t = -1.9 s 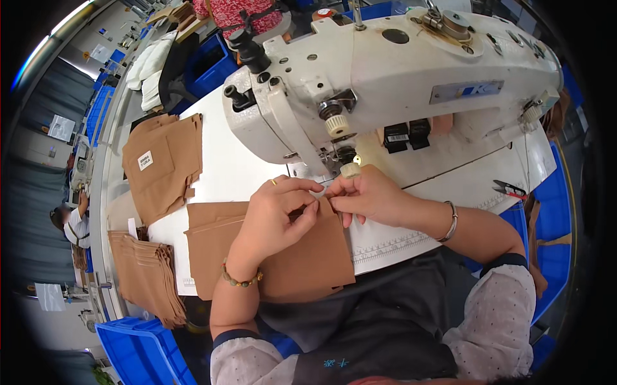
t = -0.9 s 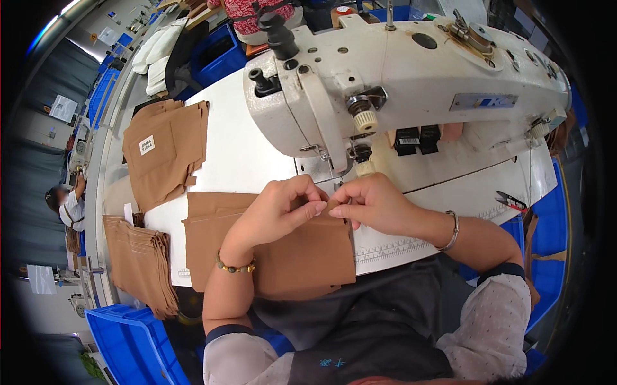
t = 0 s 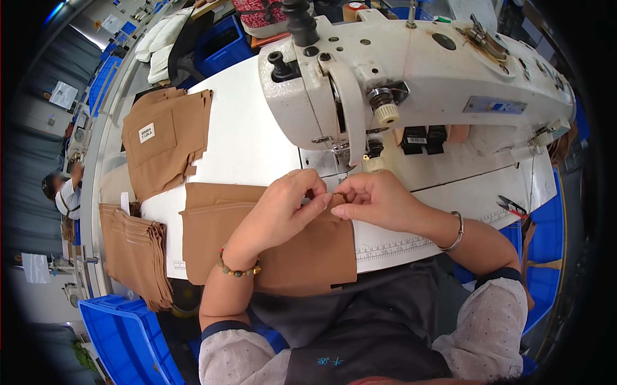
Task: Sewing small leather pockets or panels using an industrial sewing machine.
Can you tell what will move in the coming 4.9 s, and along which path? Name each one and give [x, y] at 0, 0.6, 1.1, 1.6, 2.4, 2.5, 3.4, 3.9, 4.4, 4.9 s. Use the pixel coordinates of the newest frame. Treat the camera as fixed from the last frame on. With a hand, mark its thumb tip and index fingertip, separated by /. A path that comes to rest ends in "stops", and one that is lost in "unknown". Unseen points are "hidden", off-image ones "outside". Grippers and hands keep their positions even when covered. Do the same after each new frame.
brown fabric panel: [277, 243] [276, 241] [275, 242] [215, 279] [272, 233] [275, 230] [276, 228] stops
left hand: [327, 198]/[318, 197] [330, 203]/[325, 195] [315, 188]/[315, 186] [149, 233]/[153, 229] [326, 173]/[328, 174] [328, 174]/[330, 175] [328, 170]/[323, 167] [337, 161]/[335, 136] [340, 160]/[337, 135] [319, 167]/[315, 151]
right hand: [336, 212]/[335, 206] [337, 206]/[337, 211] [331, 252]/[333, 248] [261, 288]/[277, 279] [356, 199]/[354, 197] [356, 203]/[353, 199] [354, 197]/[348, 190] [357, 187]/[356, 182] [356, 185]/[358, 182] [356, 208]/[357, 203]

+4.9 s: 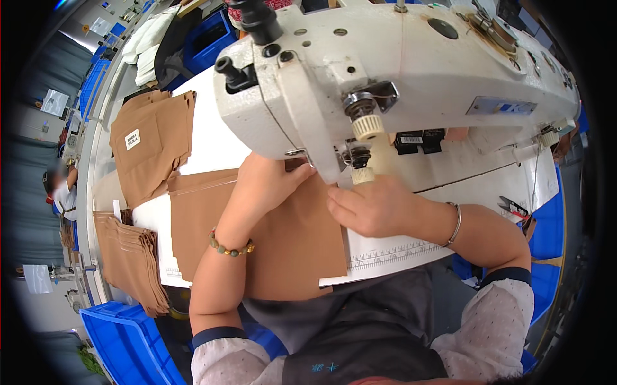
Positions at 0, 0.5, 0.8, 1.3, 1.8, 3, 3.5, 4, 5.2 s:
brown fabric panel: [265, 231] [268, 232] [269, 233] [270, 239] [257, 233] [256, 221] [256, 220] [256, 220] [244, 222]
black barcode label: [408, 141] [408, 141] [408, 141] [408, 141] [408, 141] [408, 141] [410, 138] [354, 230] [344, 203]
left hand: [307, 169]/[302, 152] [308, 164]/[293, 159] [303, 174]/[291, 163] [294, 180]/[286, 157] [313, 210]/[328, 193] [208, 173]/[199, 173] [236, 203]/[223, 183] [349, 219]/[363, 217] [322, 200]/[325, 172]
right hand: [347, 212]/[348, 207] [343, 224]/[336, 208] [344, 228]/[340, 214] [345, 231]/[339, 215] [346, 228]/[338, 215] [345, 230]/[334, 219] [415, 149]/[417, 141] [367, 254]/[363, 250] [345, 202]/[341, 188]

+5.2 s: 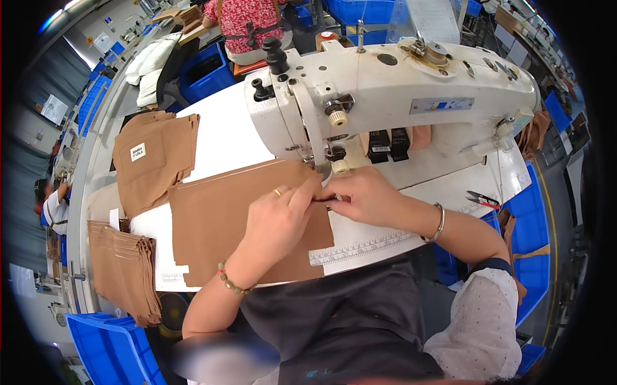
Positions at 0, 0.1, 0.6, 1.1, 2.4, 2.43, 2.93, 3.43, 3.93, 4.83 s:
brown fabric panel: [243, 223] [244, 222] [245, 224] [247, 224] [251, 234] [251, 234] [254, 235] [256, 233] [251, 232] [257, 233]
black barcode label: [328, 198] [326, 188] [308, 191] hidden [306, 200] [307, 200] [309, 201] [306, 198] [294, 199] [305, 199]
left hand: [310, 204]/[311, 179] [301, 197]/[300, 171] [302, 202]/[299, 193] [318, 202]/[313, 192] [299, 196]/[293, 198] [299, 196]/[292, 198] [300, 196]/[294, 197] [300, 197]/[294, 198] [252, 208]/[237, 186] [257, 198]/[261, 193]
right hand: [329, 205]/[325, 193] [329, 195]/[326, 186] [331, 194]/[329, 187] [331, 204]/[332, 197] [335, 252]/[336, 242] [335, 252]/[335, 242] [328, 258]/[324, 241] [332, 221]/[324, 213] [330, 214]/[330, 211] [331, 218]/[317, 206]

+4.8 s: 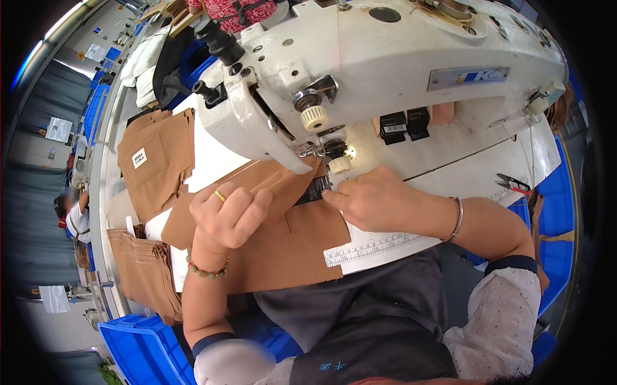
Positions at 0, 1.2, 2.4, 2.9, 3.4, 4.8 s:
brown fabric panel: [265, 229] [252, 221] [251, 218] [248, 204] [250, 201] [225, 187]
left hand: [258, 196]/[260, 192] [311, 212]/[322, 192] [323, 219]/[332, 199] [317, 198]/[325, 173] [315, 210]/[318, 202] [296, 176]/[302, 169]
right hand: [345, 206]/[329, 195] [347, 210]/[333, 196] [350, 202]/[339, 193] [355, 182]/[357, 180] [354, 183]/[357, 182] [344, 178]/[342, 174]

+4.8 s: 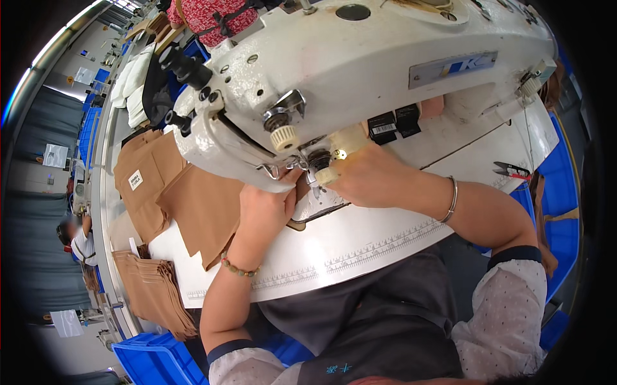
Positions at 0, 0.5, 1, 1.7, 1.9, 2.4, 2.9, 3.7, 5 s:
brown fabric panel: [220, 204] [211, 200] [269, 243] [271, 248] [275, 245] [280, 246] [282, 239] [286, 251] [292, 258]
left hand: [289, 186]/[295, 178] [275, 184]/[273, 176] [285, 240]/[270, 213] [302, 210]/[307, 190] [305, 203]/[307, 182] [308, 201]/[308, 177] [356, 305]/[350, 279] [332, 305]/[346, 298] [249, 309]/[255, 316]
right hand: [337, 183]/[335, 179] [340, 193]/[341, 191] [337, 218]/[316, 211] [339, 228]/[326, 219] [342, 218]/[337, 208] [346, 215]/[346, 208] [367, 276]/[363, 268] [360, 304]/[359, 309] [374, 320]/[378, 314]

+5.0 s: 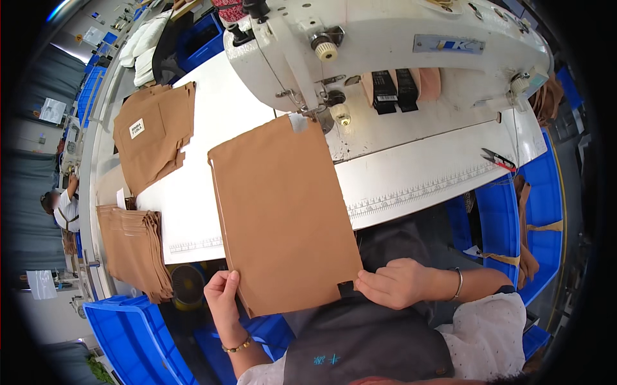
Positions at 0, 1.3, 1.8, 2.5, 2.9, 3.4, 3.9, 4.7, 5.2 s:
brown fabric panel: [284, 217] [270, 172] [262, 153] [244, 142] [233, 134] [245, 133] [247, 186] [257, 191] [263, 187]
left hand: [233, 270]/[237, 278] [219, 199]/[215, 211] [216, 171]/[209, 183] [294, 170]/[314, 150] [292, 153]/[304, 137] [263, 138]/[262, 128] [305, 160]/[292, 140] [301, 149]/[295, 145] [308, 134]/[299, 130]
right hand: [362, 288]/[366, 281] [347, 208]/[354, 204] [335, 172]/[341, 170] [338, 167]/[332, 159] [340, 154]/[343, 149] [338, 162]/[340, 156] [340, 222]/[318, 195] [331, 189]/[321, 180] [337, 182]/[335, 175]

